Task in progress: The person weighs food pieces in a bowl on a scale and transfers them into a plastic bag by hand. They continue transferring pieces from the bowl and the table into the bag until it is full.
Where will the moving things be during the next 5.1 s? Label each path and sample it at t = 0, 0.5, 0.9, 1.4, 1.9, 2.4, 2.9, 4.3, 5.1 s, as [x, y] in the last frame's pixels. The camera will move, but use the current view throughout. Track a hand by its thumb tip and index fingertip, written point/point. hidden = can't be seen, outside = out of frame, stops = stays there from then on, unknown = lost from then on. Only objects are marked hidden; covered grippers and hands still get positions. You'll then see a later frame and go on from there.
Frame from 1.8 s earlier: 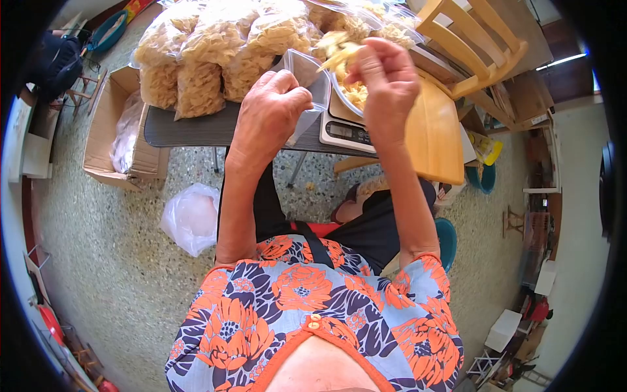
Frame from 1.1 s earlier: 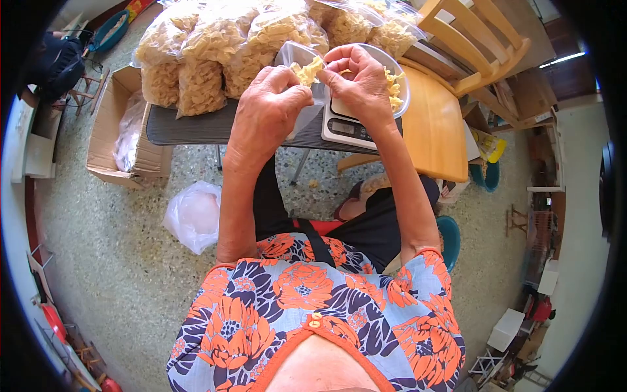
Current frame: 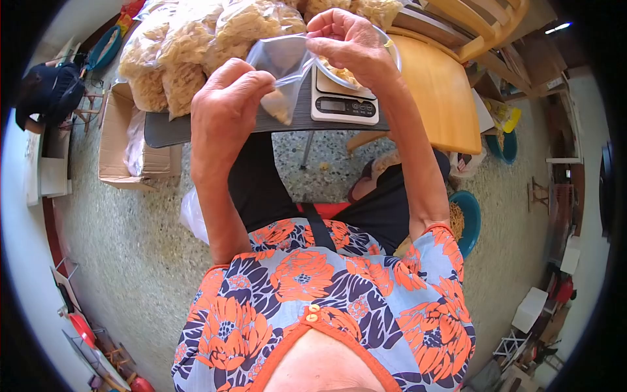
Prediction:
pinch of yellow dried food pieces: hidden hidden [372, 39] [344, 22] hidden hidden hidden hidden hidden
left hand: [272, 86]/[270, 83] [270, 83]/[270, 77] [274, 84]/[275, 78] [278, 83]/[278, 76] [272, 84]/[272, 77] [273, 84]/[274, 76] [281, 86]/[283, 81] [271, 85]/[271, 77] [275, 85]/[275, 77]
right hand: [309, 43]/[307, 33] [372, 74]/[354, 58] [377, 43]/[374, 35] [342, 35]/[341, 25] [391, 45]/[392, 40] [377, 73]/[370, 61] [411, 39]/[408, 34] [351, 75]/[347, 56] [389, 43]/[386, 43]

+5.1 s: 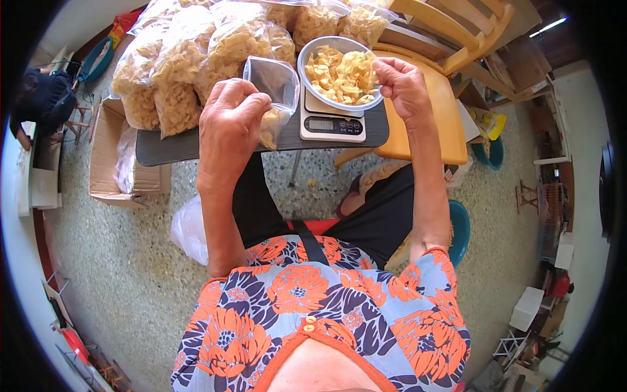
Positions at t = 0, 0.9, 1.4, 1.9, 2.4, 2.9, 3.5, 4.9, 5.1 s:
pinch of yellow dried food pieces: [360, 67] [274, 98] hidden hidden hidden hidden hidden hidden hidden
right hand: [374, 61]/[372, 62] [280, 80]/[289, 73] [332, 72]/[335, 63] [349, 57]/[349, 53] [332, 54]/[324, 49] [355, 68]/[352, 57] [378, 47]/[375, 47] [350, 87]/[345, 76] [358, 74]/[357, 66]

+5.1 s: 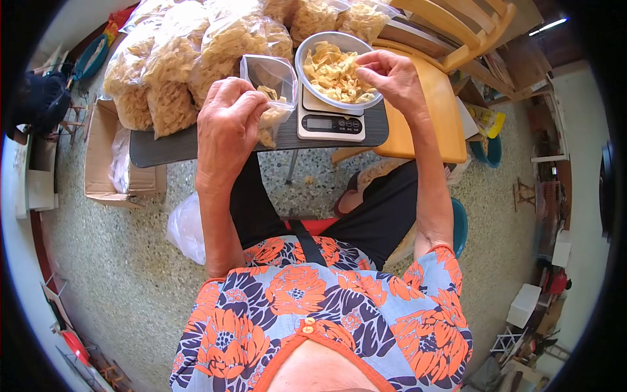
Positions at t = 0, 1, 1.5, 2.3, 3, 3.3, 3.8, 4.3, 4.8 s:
pinch of yellow dried food pieces: hidden hidden hidden hidden hidden hidden [351, 48] [272, 77] hidden
right hand: [358, 70]/[357, 63] [335, 76]/[333, 66] [340, 66]/[335, 61] [290, 80]/[290, 83] [315, 72]/[319, 58] [329, 61]/[332, 60] [365, 42]/[362, 39] [282, 73]/[288, 65] [284, 87]/[277, 88]

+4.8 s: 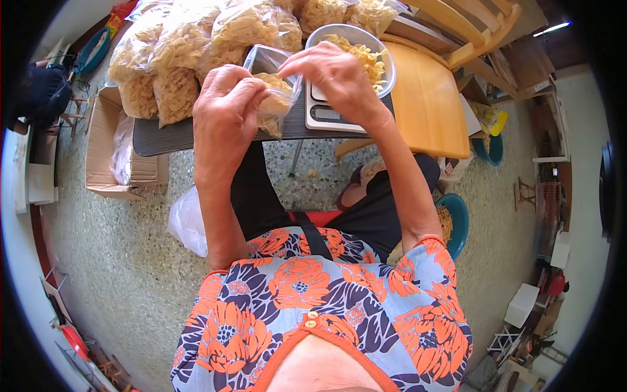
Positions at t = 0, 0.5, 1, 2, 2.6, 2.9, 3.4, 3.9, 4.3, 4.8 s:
small clear zip bag: [274, 90] [277, 89] [280, 88] [279, 89] [282, 90] [289, 89] [285, 87] [274, 86] [267, 88] [286, 85]
pinch of yellow dried food pieces: hidden hidden hidden hidden hidden [386, 37] [284, 80] hidden hidden hidden
left hand: [263, 92]/[261, 84] [266, 93]/[264, 86] [269, 95]/[267, 87] [267, 91]/[265, 85] [272, 93]/[270, 87] [279, 95]/[276, 88] [278, 94]/[274, 87] [264, 88]/[262, 81] [257, 89]/[253, 83] [279, 92]/[275, 85]
right hand: [295, 75]/[286, 77] [375, 60]/[375, 52] [370, 54]/[373, 45] [367, 55]/[371, 50] [357, 53]/[359, 45] [388, 40]/[390, 37] [315, 58]/[319, 55] [343, 59]/[352, 45] [350, 51]/[350, 47] [382, 40]/[379, 36]

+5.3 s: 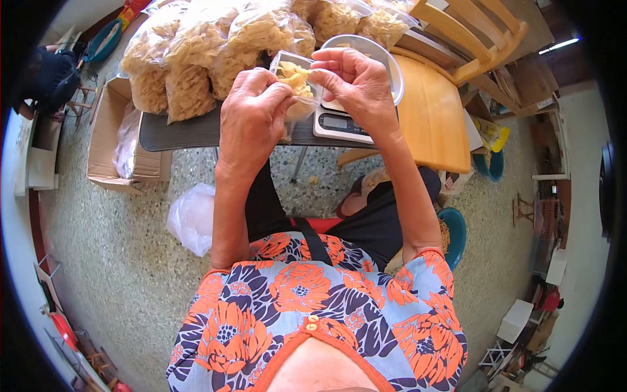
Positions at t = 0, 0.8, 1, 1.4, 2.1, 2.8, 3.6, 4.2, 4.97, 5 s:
small clear zip bag: [297, 90] [286, 111] [275, 119] [274, 102] [265, 116] [276, 108] [271, 136] [274, 119] [282, 114] [282, 114]
left hand: [291, 98]/[288, 91] [266, 107]/[260, 90] [264, 116]/[258, 89] [257, 106]/[254, 102] [256, 108]/[258, 99] [263, 118]/[266, 100] [279, 115]/[275, 106] [272, 108]/[266, 99] [273, 131]/[275, 109] [273, 131]/[275, 109]
right hand: [315, 72]/[315, 61] [301, 72]/[293, 73] [305, 73]/[297, 74] [298, 87]/[295, 84] [287, 125]/[286, 102] [289, 118]/[279, 99] [293, 135]/[283, 116] [290, 123]/[289, 111] [298, 98]/[303, 94] [298, 98]/[302, 94]

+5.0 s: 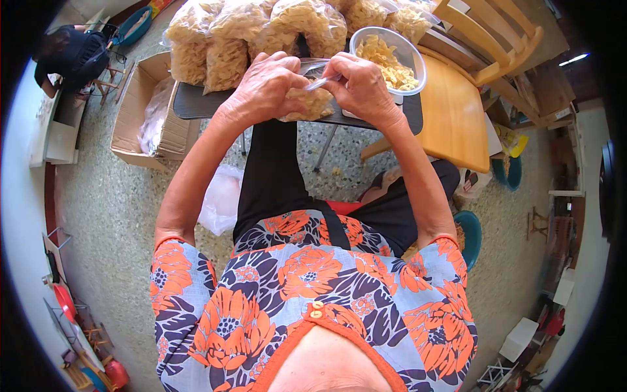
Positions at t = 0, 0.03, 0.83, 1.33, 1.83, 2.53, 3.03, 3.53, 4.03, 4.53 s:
small clear zip bag: [310, 94] [310, 94] [312, 79] [311, 75] [309, 67] [310, 72] [312, 75] [320, 74] [312, 74] [311, 77]
pinch of yellow dried food pieces: hidden hidden hidden hidden hidden hidden [404, 57] [378, 36] [314, 70] hidden
left hand: [300, 110]/[303, 90] [300, 110]/[303, 90] [300, 70]/[302, 65] [305, 82]/[309, 73] [308, 83]/[309, 77] [304, 83]/[304, 73] [308, 82]/[308, 73] [317, 81]/[320, 72] [306, 85]/[304, 76] [304, 87]/[304, 79]
right hand: [326, 80]/[331, 76] [326, 79]/[330, 76] [329, 88]/[334, 80] [322, 83]/[326, 78] [329, 79]/[335, 72] [391, 83]/[392, 71] [409, 63]/[408, 60] [378, 46]/[378, 42] [377, 59]/[378, 52] [371, 85]/[361, 71]

